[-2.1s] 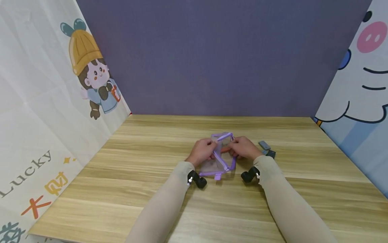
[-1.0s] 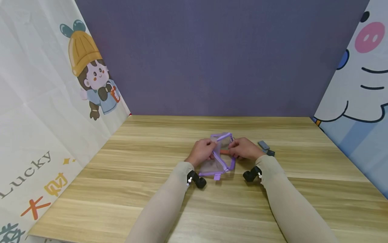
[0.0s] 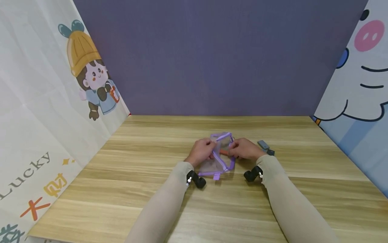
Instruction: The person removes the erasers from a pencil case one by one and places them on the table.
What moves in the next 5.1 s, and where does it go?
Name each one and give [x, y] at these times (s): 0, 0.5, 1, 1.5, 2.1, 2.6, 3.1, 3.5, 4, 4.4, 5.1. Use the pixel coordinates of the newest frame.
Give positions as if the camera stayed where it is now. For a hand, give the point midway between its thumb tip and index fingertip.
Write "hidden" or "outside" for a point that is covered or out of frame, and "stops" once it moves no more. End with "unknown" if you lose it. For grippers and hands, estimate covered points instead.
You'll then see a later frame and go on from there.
right hand: [231, 154] [231, 153] [231, 150] [232, 149] stops

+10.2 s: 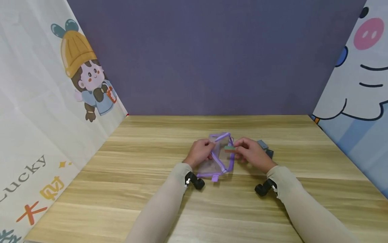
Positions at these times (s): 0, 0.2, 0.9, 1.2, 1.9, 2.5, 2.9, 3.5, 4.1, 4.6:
red and green eraser: [230, 148] [231, 148] [233, 148] [235, 148] [238, 148] [242, 149] [247, 150] [252, 153] [256, 156] [256, 158]
right hand: [237, 148] [237, 148] [240, 147] [241, 148] [245, 147] [250, 148] [254, 149] [259, 151] [263, 154] [263, 157]

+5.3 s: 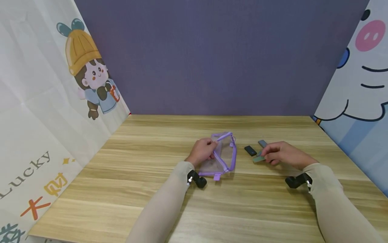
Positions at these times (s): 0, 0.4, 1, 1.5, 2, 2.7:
right hand: [266, 157] [268, 158] [271, 160] [271, 153] [270, 149] unknown

